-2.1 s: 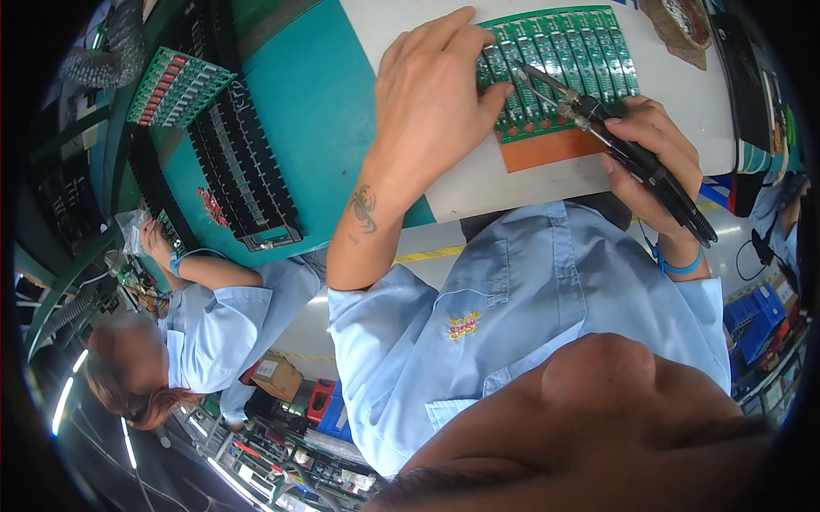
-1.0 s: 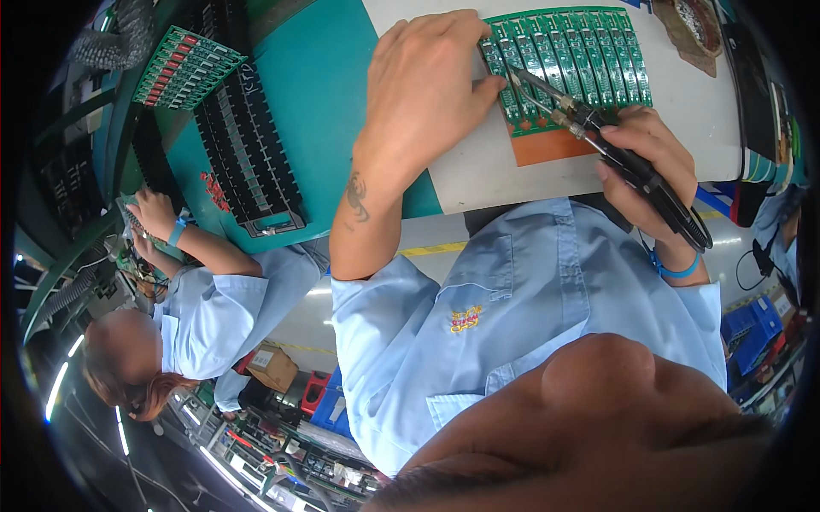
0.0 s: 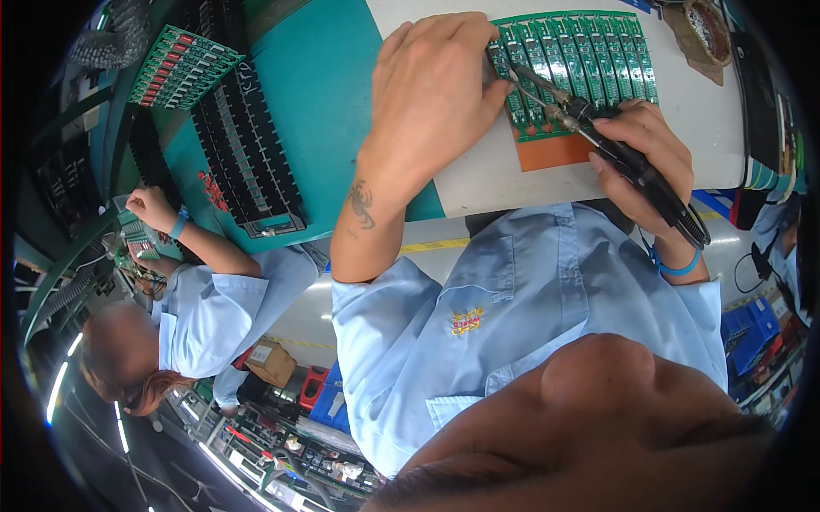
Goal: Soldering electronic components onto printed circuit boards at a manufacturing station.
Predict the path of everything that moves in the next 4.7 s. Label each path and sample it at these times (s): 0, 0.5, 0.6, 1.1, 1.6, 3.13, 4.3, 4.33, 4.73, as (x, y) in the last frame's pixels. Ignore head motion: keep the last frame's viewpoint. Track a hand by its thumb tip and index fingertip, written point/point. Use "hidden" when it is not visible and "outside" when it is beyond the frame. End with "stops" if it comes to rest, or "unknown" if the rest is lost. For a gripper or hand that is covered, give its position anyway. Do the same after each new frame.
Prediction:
black soldering iron with solder feeder: (615, 150) (631, 158) (624, 156) (615, 156) (614, 152) (664, 162) (618, 173) stops
left hand: (492, 78)/(486, 34) (490, 79)/(482, 33) (489, 78)/(482, 32) (496, 79)/(483, 43) (495, 80)/(483, 43) (488, 81)/(486, 22) (492, 73)/(494, 20) stops
right hand: (604, 157)/(600, 122) (618, 167)/(622, 132) (613, 164)/(612, 128) (604, 163)/(599, 128) (603, 155)/(597, 121) (638, 187)/(667, 155) (607, 178)/(613, 160) (607, 178)/(612, 160) (607, 177)/(608, 156)

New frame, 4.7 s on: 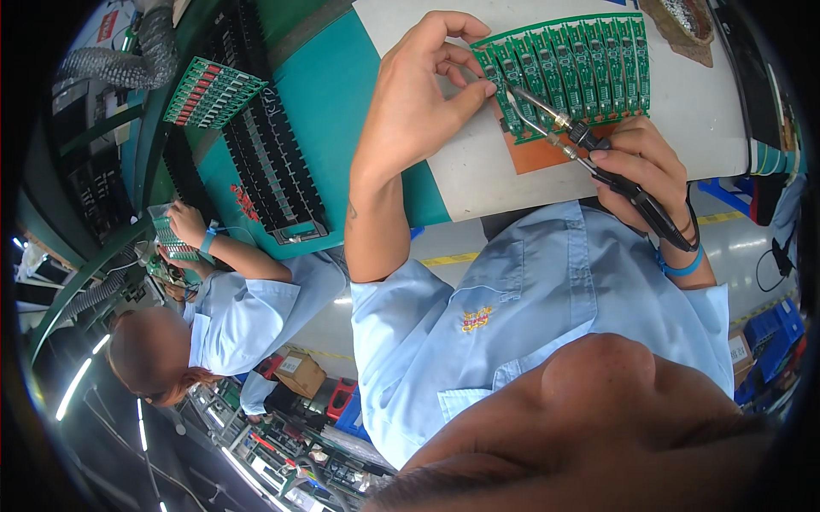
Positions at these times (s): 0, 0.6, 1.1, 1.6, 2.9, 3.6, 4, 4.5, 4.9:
green circuit board panel: (565, 73) (566, 74) (572, 74) (570, 82) (577, 78) (578, 77) (581, 68) (526, 43) (379, 102)
black soldering iron with solder feeder: (609, 166) (613, 170) (704, 143) (635, 177) (621, 170) (727, 113) (720, 116) stops
left hand: (486, 88)/(480, 37) (488, 87)/(482, 36) (484, 86)/(475, 36) (493, 81)/(480, 31) (499, 85)/(488, 31) (486, 76)/(474, 25) (479, 52)/(470, 10) (396, 27)/outside (284, 102)/(277, 70)
right hand: (603, 173)/(594, 151) (607, 175)/(598, 155) (688, 145)/(709, 123) (626, 190)/(634, 171) (612, 178)/(612, 156) (706, 100)/(726, 82) (696, 90)/(717, 71) (698, 98)/(720, 75) (692, 105)/(718, 82)

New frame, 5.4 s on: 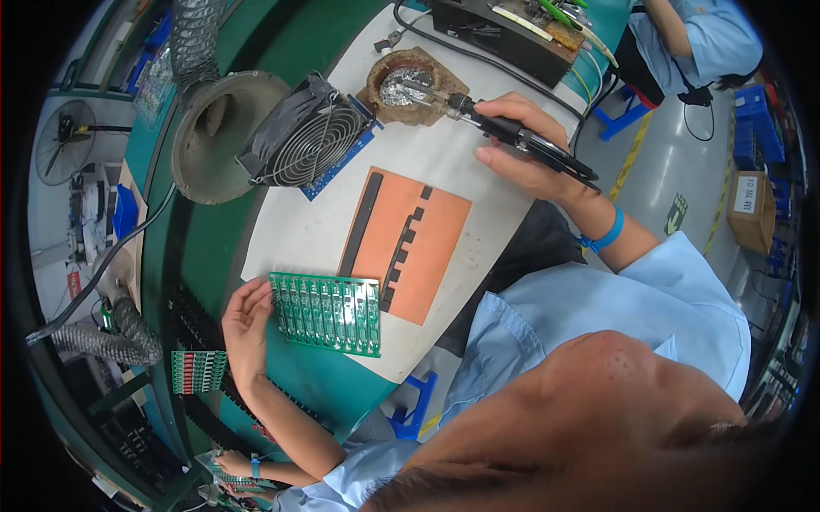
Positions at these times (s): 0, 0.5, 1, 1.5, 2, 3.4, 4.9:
green circuit board panel: (325, 312) (324, 330) (324, 330) (327, 330) (333, 321) (341, 334) (329, 315)
black soldering iron with solder feeder: (502, 129) (519, 105) (518, 94) (510, 75) (467, 203) (470, 233) (495, 200)
orange pad with black strips: (405, 244) (405, 244) (411, 217) (422, 234) (417, 231) (461, 226) (470, 201)
left hand: (268, 300)/(260, 279) (405, 281)/(365, 257) (499, 225)/(437, 195) (415, 273)/(339, 259) (412, 268)/(360, 252) (405, 305)/(348, 277) (390, 279)/(364, 255)
right hand: (479, 153)/(474, 110) (487, 115)/(486, 78) (491, 101)/(492, 65) (501, 90)/(491, 62) (449, 209)/(426, 192) (480, 257)/(453, 243) (486, 213)/(474, 191)

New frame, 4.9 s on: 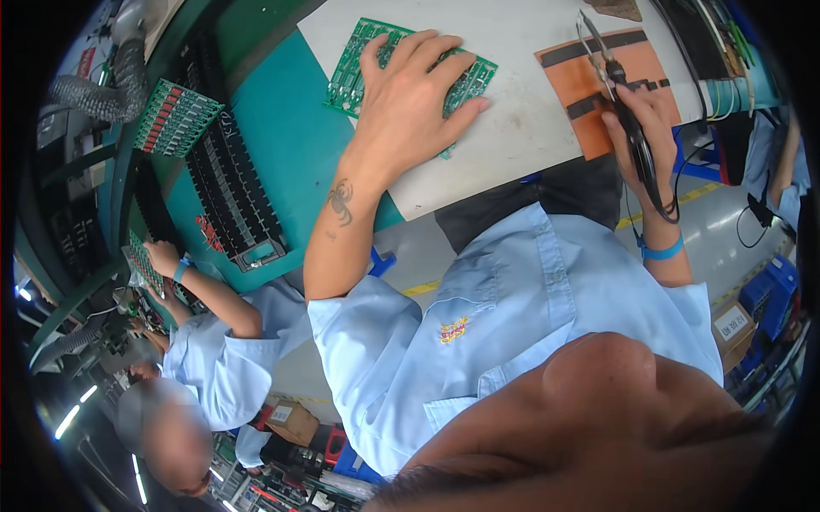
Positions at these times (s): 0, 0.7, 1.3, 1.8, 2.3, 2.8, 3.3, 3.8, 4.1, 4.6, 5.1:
green circuit board panel: (410, 83) (414, 82) (411, 84) (411, 87) (414, 87) (416, 86) (411, 78) (424, 91) (435, 85) (439, 84) hidden
black soldering iron with solder feeder: (624, 109) (642, 112) (609, 151) (588, 160) (591, 158) (593, 155) (675, 70) (612, 123) (604, 139) (587, 173) (581, 168)
orange pad with black strips: (607, 91) (607, 81) (609, 73) stops
left hand: (480, 104)/(469, 64) (480, 103)/(469, 65) (479, 110)/(477, 81) (473, 112)/(472, 82) (474, 113)/(472, 86) (475, 112)/(472, 86) (467, 120)/(475, 91) (424, 106)/(398, 27) (441, 112)/(432, 23) (444, 111)/(422, 23) unknown
right hand: (604, 114)/(616, 87) (607, 130)/(634, 93) (599, 169)/(601, 132) (581, 174)/(576, 140) unknown

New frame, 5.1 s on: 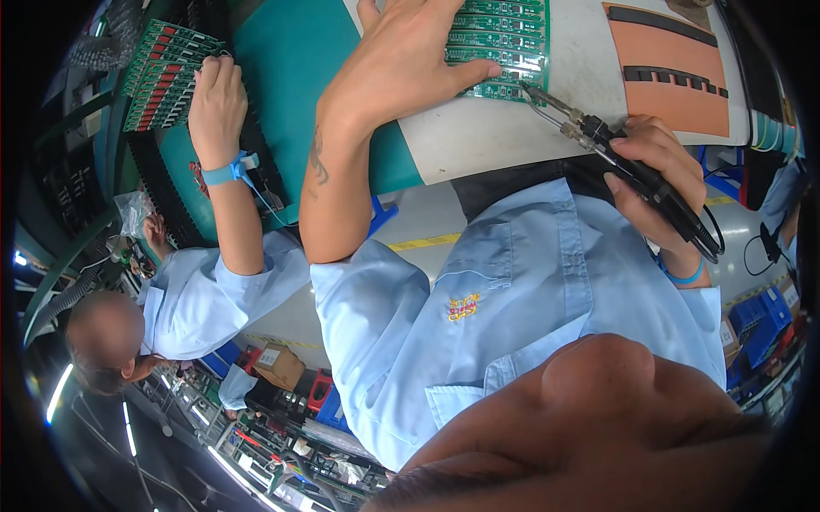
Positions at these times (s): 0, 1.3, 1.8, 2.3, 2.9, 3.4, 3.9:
green circuit board panel: hidden hidden hidden (484, 34) hidden hidden (490, 51)
black soldering iron with solder feeder: (625, 163) (634, 156) (633, 155) (738, 102) (638, 158) (634, 154) (646, 156)
right hand: (616, 177)/(616, 143) (619, 171)/(621, 134) (618, 171)/(620, 135) (699, 72)/(721, 49) (626, 174)/(628, 139) (623, 169)/(621, 132) (629, 170)/(632, 134)

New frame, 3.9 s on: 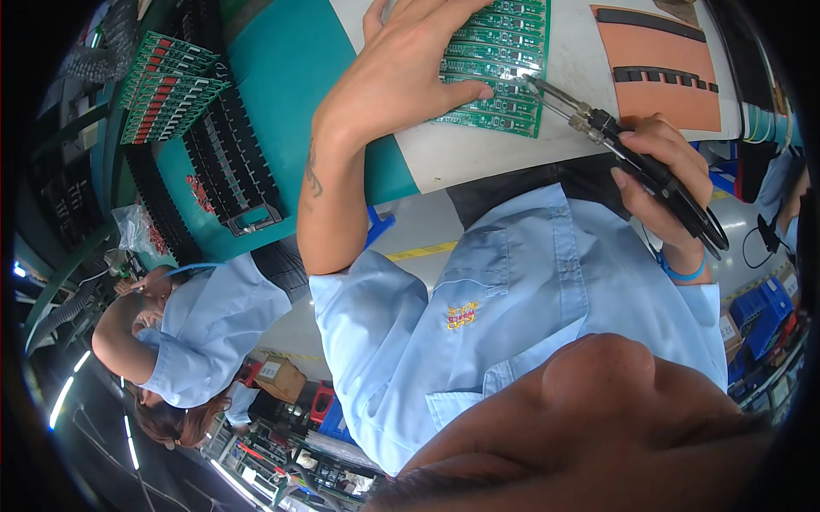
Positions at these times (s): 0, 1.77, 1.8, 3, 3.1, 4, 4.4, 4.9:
green circuit board panel: (479, 60) (484, 55) (483, 54) (483, 68) (483, 69) (484, 73) (485, 73) (485, 82)
black soldering iron with solder feeder: (637, 156) (735, 101) (736, 91) (628, 141) (629, 141) (633, 134) (643, 139) (732, 92)
left hand: (477, 90)/outside (479, 62)/outside (482, 59)/outside unknown
right hand: (621, 172)/(622, 136) (697, 89)/(714, 63) (710, 74)/(730, 55) (619, 159)/(615, 122) (619, 158)/(614, 121) (620, 151)/(621, 112) (626, 155)/(630, 116) (700, 71)/(716, 46)

